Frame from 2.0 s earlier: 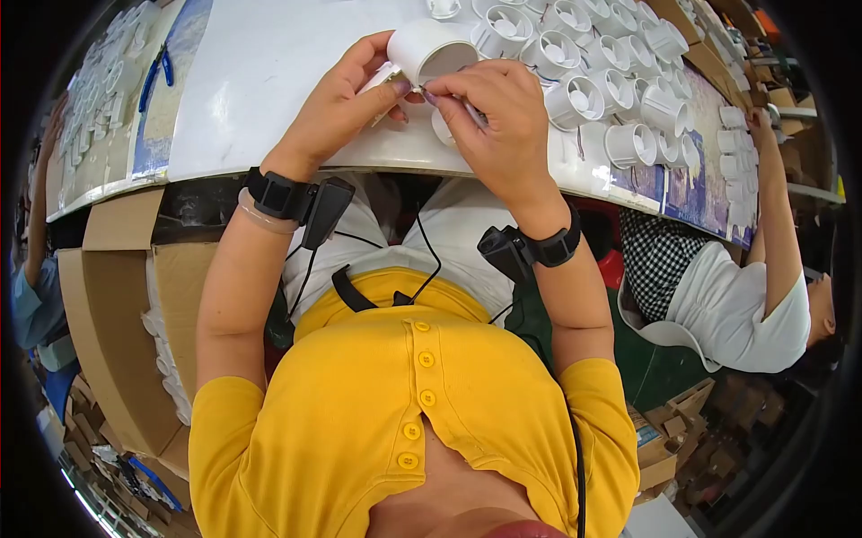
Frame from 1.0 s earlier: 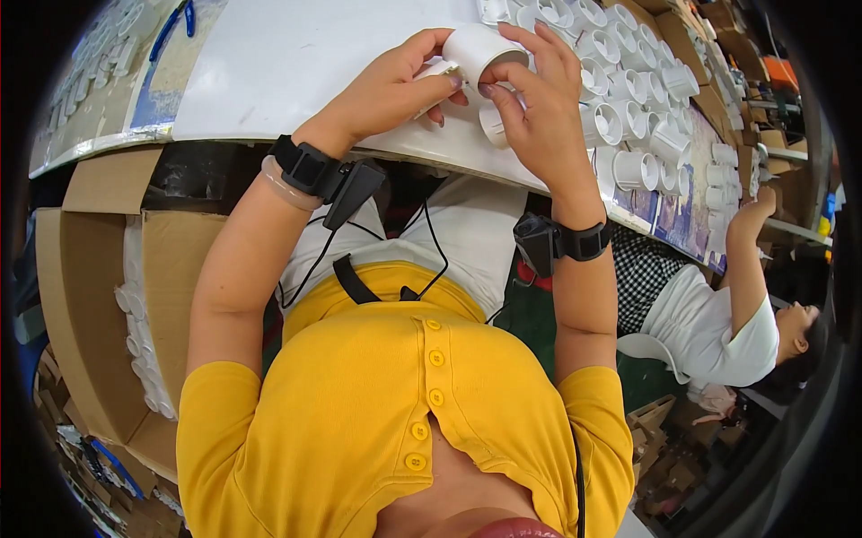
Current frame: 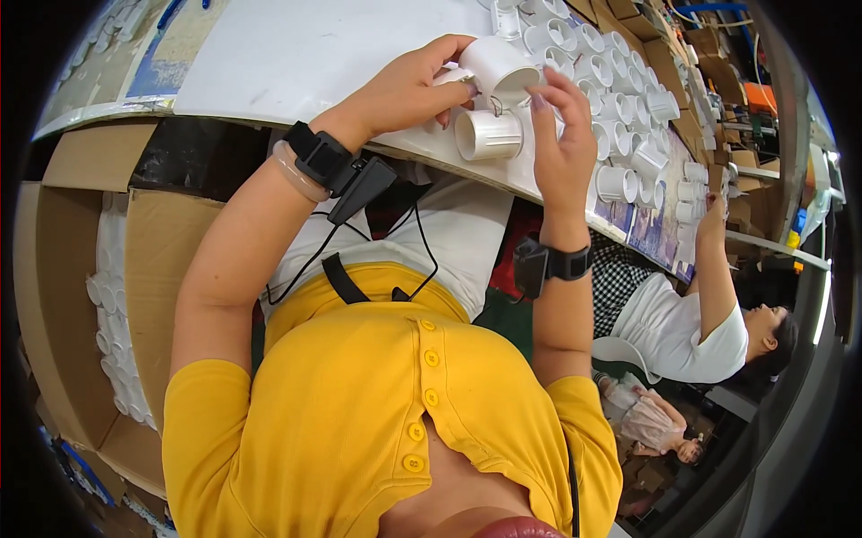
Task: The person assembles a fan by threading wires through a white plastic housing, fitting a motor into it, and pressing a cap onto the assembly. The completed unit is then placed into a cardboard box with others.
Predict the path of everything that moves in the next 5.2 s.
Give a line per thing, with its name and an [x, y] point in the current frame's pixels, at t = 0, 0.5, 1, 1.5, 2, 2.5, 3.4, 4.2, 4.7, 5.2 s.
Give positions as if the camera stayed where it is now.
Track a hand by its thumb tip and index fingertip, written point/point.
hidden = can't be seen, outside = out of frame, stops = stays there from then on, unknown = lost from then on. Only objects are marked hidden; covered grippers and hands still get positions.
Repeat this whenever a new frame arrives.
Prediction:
white plastic fan housing with handle: [493, 67] [485, 61] [490, 72] [482, 89] [478, 96] [480, 93] [485, 128] [462, 125] [466, 130] [480, 137]
white cylindrical motor insert with wires: [488, 134] [517, 131] [523, 130] [533, 109] [512, 93] [513, 91] [520, 110] hidden hidden hidden
left hand: [468, 92]/[483, 58] [470, 87]/[472, 51] [474, 99]/[472, 50] [478, 105]/[468, 67] [466, 109]/[464, 72] [458, 106]/[455, 96] [464, 99]/[462, 88] [474, 62]/[483, 77] [485, 68]/[493, 71] [490, 70]/[502, 66]
right hand: [520, 109]/[525, 102] [501, 127]/[526, 92] [500, 133]/[506, 98] [523, 119]/[513, 85] [504, 102]/[494, 63] [507, 106]/[486, 66] [512, 141]/[500, 82] [500, 105]/[473, 67] [502, 108]/[471, 67] [503, 153]/[503, 109]

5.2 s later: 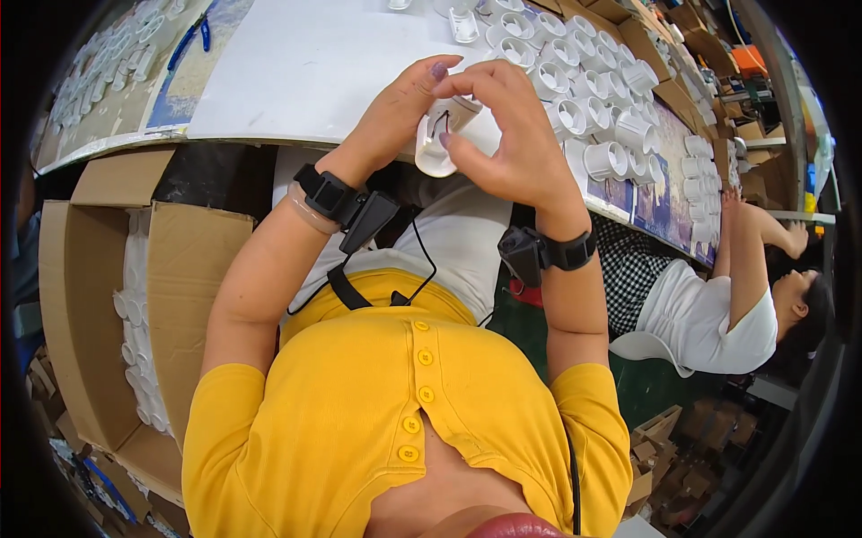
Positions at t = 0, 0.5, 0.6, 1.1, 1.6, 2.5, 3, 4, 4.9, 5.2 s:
left hand: [443, 66]/[463, 64] [454, 70]/[475, 83] [451, 68]/[473, 83] [463, 127]/[456, 78] [453, 160]/[457, 91] [444, 146]/[450, 97] [444, 157]/[449, 96] [477, 150]/[435, 57] stops
right hand: [461, 132]/[449, 92] [465, 124]/[454, 115] [468, 116]/[456, 110] [476, 104]/[472, 95] [469, 101]/[469, 92] [466, 126]/[464, 117] [468, 106]/[466, 102] [467, 75]/[442, 79] [457, 78]/[441, 79] [459, 78]/[443, 78]

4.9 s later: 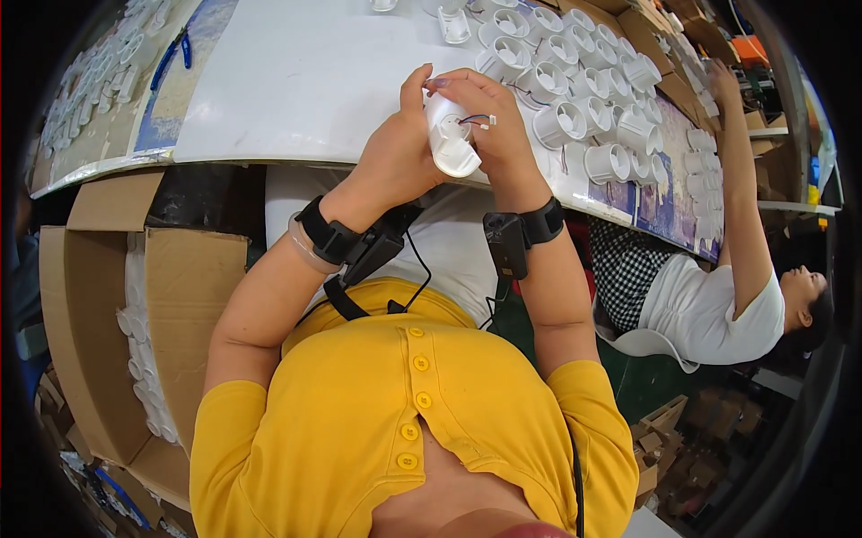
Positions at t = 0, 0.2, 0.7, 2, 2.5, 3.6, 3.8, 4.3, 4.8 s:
white plastic fan housing with handle: [450, 130] [449, 130] [447, 120] [434, 123] [431, 127] [434, 134] [438, 118] [421, 99] [433, 93]
left hand: [470, 158]/[424, 70] [466, 157]/[424, 69] [469, 149]/[420, 65] [458, 150]/[436, 91] [459, 150]/[438, 93] [406, 102]/[434, 82] [416, 97]/[433, 75] [427, 120]/[411, 57] [431, 105]/[419, 45]
right hand: [446, 88]/[430, 89] [449, 88]/[432, 88] [461, 75]/[437, 73] [462, 105]/[455, 81] [454, 83]/[446, 75] [470, 100]/[454, 88] [475, 91]/[452, 78] [531, 77]/[510, 52] [502, 70]/[456, 50]

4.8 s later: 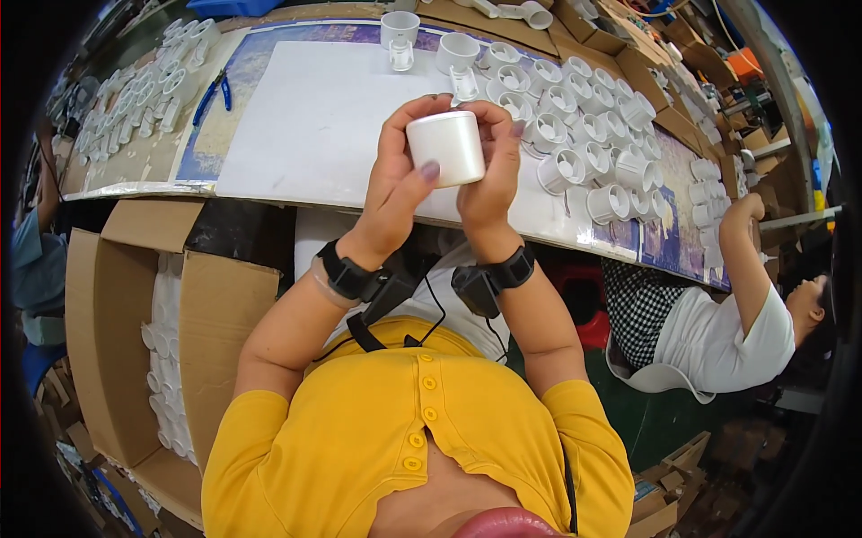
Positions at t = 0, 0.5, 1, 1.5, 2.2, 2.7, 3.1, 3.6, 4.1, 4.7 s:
white plastic fan housing with handle: [446, 148] [436, 150] [484, 107] [437, 144] [423, 150] [415, 146] [383, 146] [369, 138] [113, 152] [125, 139]
left hand: [443, 160]/[433, 107] [419, 143]/[425, 114] [408, 123]/[380, 90] [460, 147]/[429, 90] [430, 139]/[420, 106] [420, 134]/[417, 109] [423, 146]/[406, 111] [390, 197]/[376, 115] [132, 168]/[129, 170] [137, 142]/[116, 150]
right hand: [502, 126]/[464, 109] [451, 143]/[451, 106] [513, 108]/[502, 77] [480, 132]/[463, 101] [468, 134]/[458, 118] [469, 123]/[442, 109] [443, 125]/[419, 104] [394, 134]/[383, 93] [410, 141]/[406, 104] [395, 43]/[408, 12]

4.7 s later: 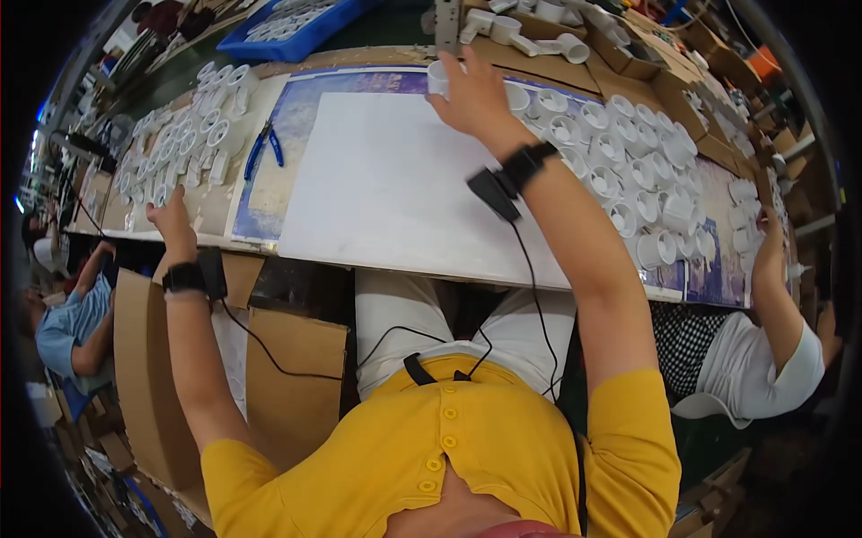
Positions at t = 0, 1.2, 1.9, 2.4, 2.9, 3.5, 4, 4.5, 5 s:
white plastic fan housing with handle: [160, 192] [172, 222] stops
white plastic fan housing with handle: [439, 78] [427, 169] [467, 175] [456, 168] [471, 175] [453, 174] [470, 181] stops
white cylindrical motor insert with wires: hidden [550, 153] [547, 162] [525, 201] [523, 223] [493, 241] [496, 239] [490, 240] [485, 241]
left hand: [174, 195]/[151, 202] [408, 175]/[426, 166] [438, 177]/[472, 174] [474, 196]/[462, 164] [487, 212]/[468, 175] [454, 209]/[451, 175] [459, 208]/[464, 179] [454, 205]/[462, 180] [447, 209]/[464, 176]
right hand: [432, 90]/[442, 56] [537, 162]/[561, 126] [547, 194]/[568, 147] [514, 232]/[542, 173] [509, 224]/[515, 190] [499, 217]/[491, 198] [498, 210]/[495, 203] [487, 215]/[484, 208] [481, 212]/[477, 202]

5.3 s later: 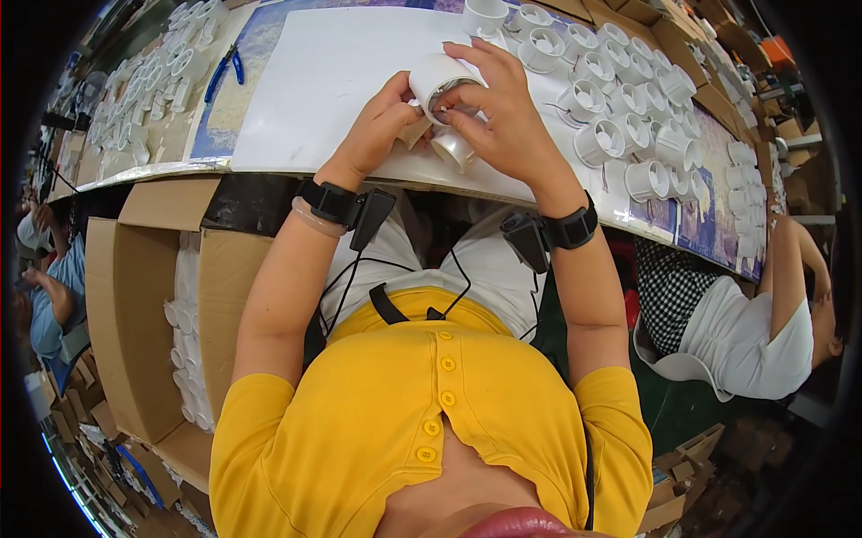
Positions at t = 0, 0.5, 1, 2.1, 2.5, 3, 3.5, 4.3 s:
right hand: [452, 113]/[443, 104] [459, 111]/[446, 100] [460, 113]/[444, 104] [455, 110]/[449, 102] [454, 108]/[445, 99] [454, 111]/[451, 107] [453, 114]/[450, 111] [461, 131]/[452, 113]

